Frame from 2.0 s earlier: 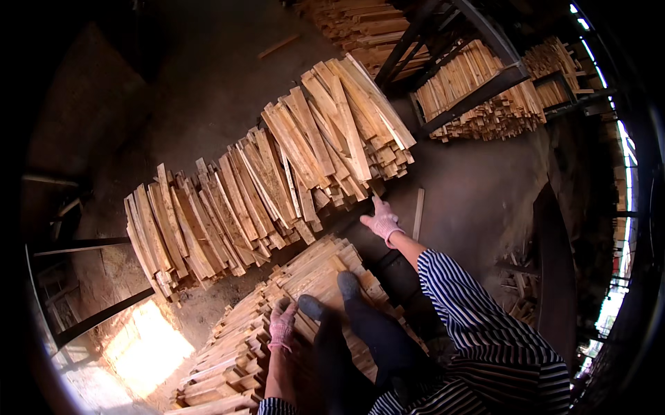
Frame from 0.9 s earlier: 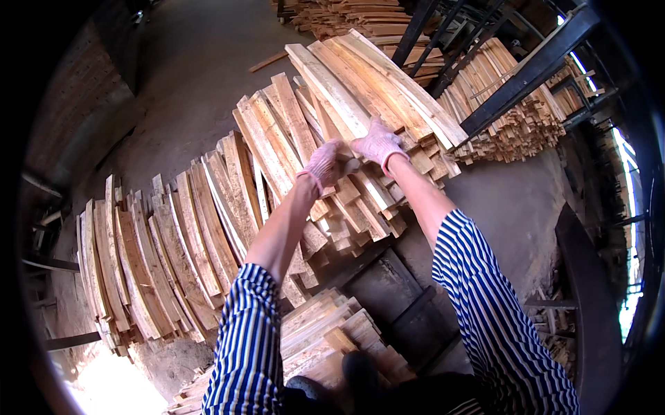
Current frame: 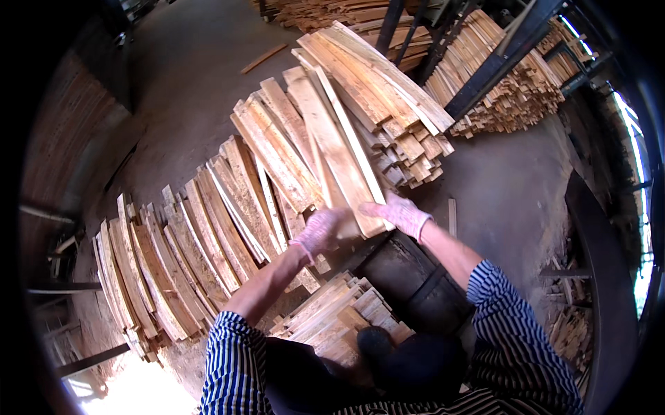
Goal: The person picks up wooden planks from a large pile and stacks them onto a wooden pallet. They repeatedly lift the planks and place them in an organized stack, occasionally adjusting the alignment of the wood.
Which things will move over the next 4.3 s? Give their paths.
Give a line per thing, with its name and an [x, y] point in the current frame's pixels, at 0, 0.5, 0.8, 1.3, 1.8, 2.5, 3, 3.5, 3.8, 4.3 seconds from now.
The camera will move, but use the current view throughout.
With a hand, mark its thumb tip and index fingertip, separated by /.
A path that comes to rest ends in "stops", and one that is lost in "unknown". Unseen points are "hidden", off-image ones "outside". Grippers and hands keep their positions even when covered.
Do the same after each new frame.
bundle of wooden planks: [338, 150] [318, 180] [286, 135] [279, 182] [211, 287] hidden hidden hidden hidden hidden
left hand: [342, 207]/[346, 209] [332, 213]/[326, 204] [304, 164]/[302, 167] [282, 216]/[284, 218] [315, 382]/[295, 347] unknown
right hand: [360, 205]/[374, 196] [335, 233]/[354, 205] [316, 177]/[344, 154] [302, 226]/[316, 206] [321, 270]/[306, 274] unknown

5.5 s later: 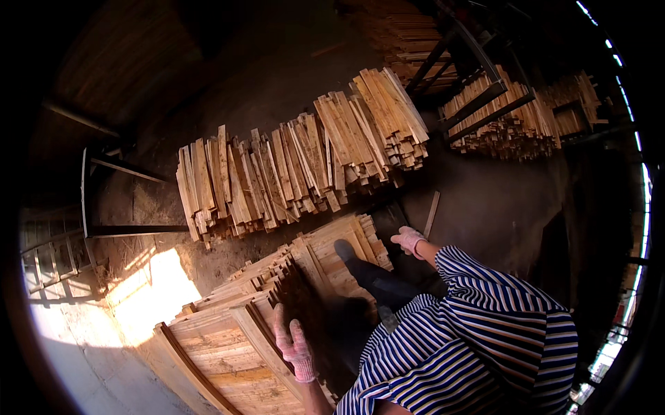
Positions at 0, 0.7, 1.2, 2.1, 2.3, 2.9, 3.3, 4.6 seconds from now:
short wooden board: hidden hidden hidden [358, 255] [356, 255] [361, 252] [363, 241] [361, 231]
left hand: [293, 322]/[280, 308] [289, 239]/[289, 236] [317, 214]/[315, 215] [319, 224]/[316, 226] [323, 224]/[320, 225] [323, 228]/[320, 228] [330, 208]/[326, 207] [345, 146]/[347, 151]
right hand: [393, 239]/[398, 239] [398, 244]/[404, 242] [386, 207]/[392, 204] [370, 271]/[372, 269] [369, 272]/[370, 269] [373, 270]/[377, 266] [371, 258]/[381, 255] [366, 160]/[372, 161]

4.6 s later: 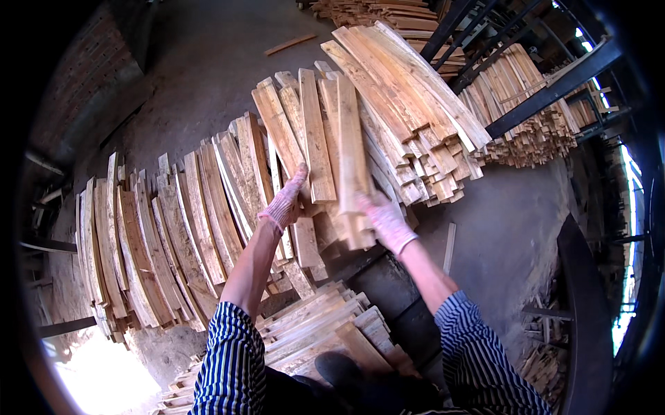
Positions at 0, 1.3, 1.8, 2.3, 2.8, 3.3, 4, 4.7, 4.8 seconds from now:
bundle of wooden planks: [317, 145] [286, 163] [256, 181] [270, 201] [263, 227] [277, 312] hidden hidden hidden
left hand: [305, 167]/[312, 178] [286, 183]/[290, 182] [238, 212]/[254, 210] [262, 239]/[269, 239] [248, 253]/[257, 248] [243, 306]/[261, 303] unknown
right hand: [358, 196]/[368, 194] [324, 191]/[350, 176] [253, 232]/[286, 200] [282, 232]/[292, 218] [267, 266]/[281, 244] [268, 312]/[290, 295] unknown

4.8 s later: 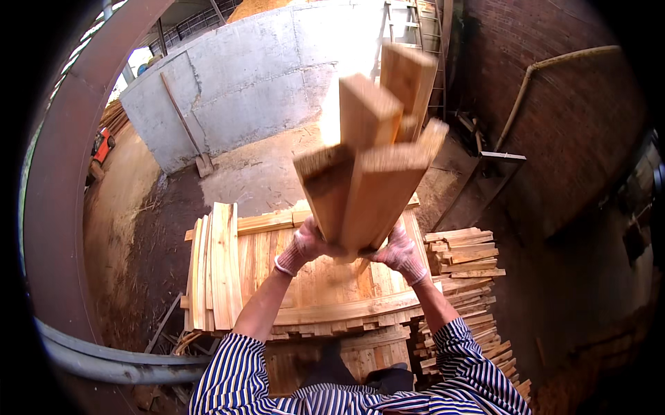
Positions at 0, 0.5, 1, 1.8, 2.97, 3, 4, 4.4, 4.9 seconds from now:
bundle of wooden planks: [366, 171] [327, 184] [346, 251] [367, 267] hidden hidden hidden hidden hidden
long yellowish wooden plank: hidden hidden [365, 233] [396, 263] [450, 311] [449, 309] [449, 316] stops
left hand: [346, 257]/[344, 220] [309, 214]/[318, 211] [323, 244]/[308, 250] [332, 238]/[324, 233] [433, 332]/[433, 320] [433, 330]/[433, 317] [461, 372]/[461, 363] [464, 359]/[464, 356] [456, 359]/[451, 347]
right hand: [358, 259]/[371, 207] [332, 228]/[352, 205] [364, 249]/[377, 243] [402, 269]/[413, 249] [443, 378]/[443, 386] [442, 380]/[442, 389] [453, 382]/[462, 388] [460, 378]/[461, 383] [456, 368]/[456, 380]

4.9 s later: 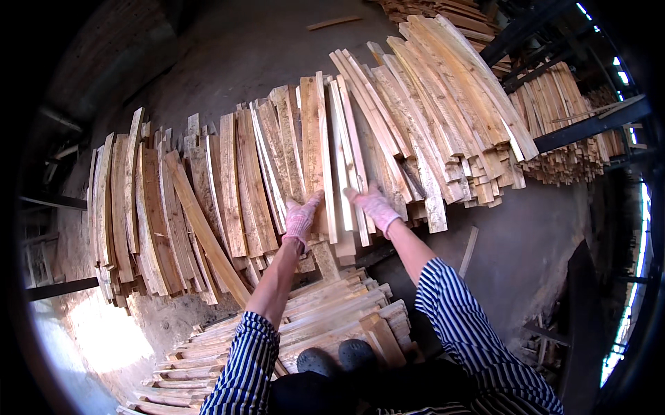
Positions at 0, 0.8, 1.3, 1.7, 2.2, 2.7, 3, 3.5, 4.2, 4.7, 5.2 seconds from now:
bundle of wooden planks: [335, 161] [329, 167] [324, 189] [315, 224] outside hidden hidden hidden hidden hidden hidden
left hand: [321, 193]/[290, 199] [315, 198]/[321, 202] [318, 214]/[315, 216] [306, 219]/[315, 224] outside/[360, 389] unknown
right hand: [345, 194]/[376, 183] [356, 198]/[361, 199] [356, 212]/[349, 220] [347, 217]/[338, 222] [516, 346]/[436, 317] unknown

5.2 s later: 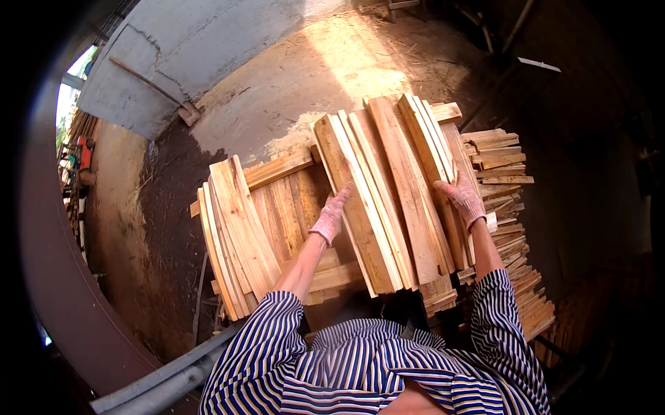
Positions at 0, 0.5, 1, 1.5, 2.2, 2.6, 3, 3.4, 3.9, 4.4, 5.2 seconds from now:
bundle of wooden planks: [234, 237] [237, 234] [237, 243] [223, 256] [239, 241] [230, 244] [229, 244] [230, 242] [227, 244] [225, 245] [233, 243]
bundle of wooden planks: [426, 187] [434, 174] [409, 189] stops
bundle of wooden planks: [369, 202] [360, 200] [360, 200] [330, 207] [344, 210] [332, 214] stops
left hand: [342, 188]/[345, 185] [294, 222]/[257, 215] [253, 243]/[234, 243] [289, 233]/[286, 229] [235, 242]/[221, 238] [223, 246]/[208, 237] [224, 247]/[207, 241] [222, 246]/[207, 241] [222, 243]/[209, 240] [212, 240]/[210, 235] [216, 242]/[213, 238]
right hand: [435, 185]/[456, 167] [470, 175]/[468, 169] [291, 218]/[297, 190] [278, 226]/[306, 207] [316, 218]/[341, 196] [238, 249]/[246, 224] [229, 251]/[226, 231] [239, 254]/[240, 229] [229, 256]/[230, 233] [249, 242]/[247, 217] [251, 238]/[254, 216]

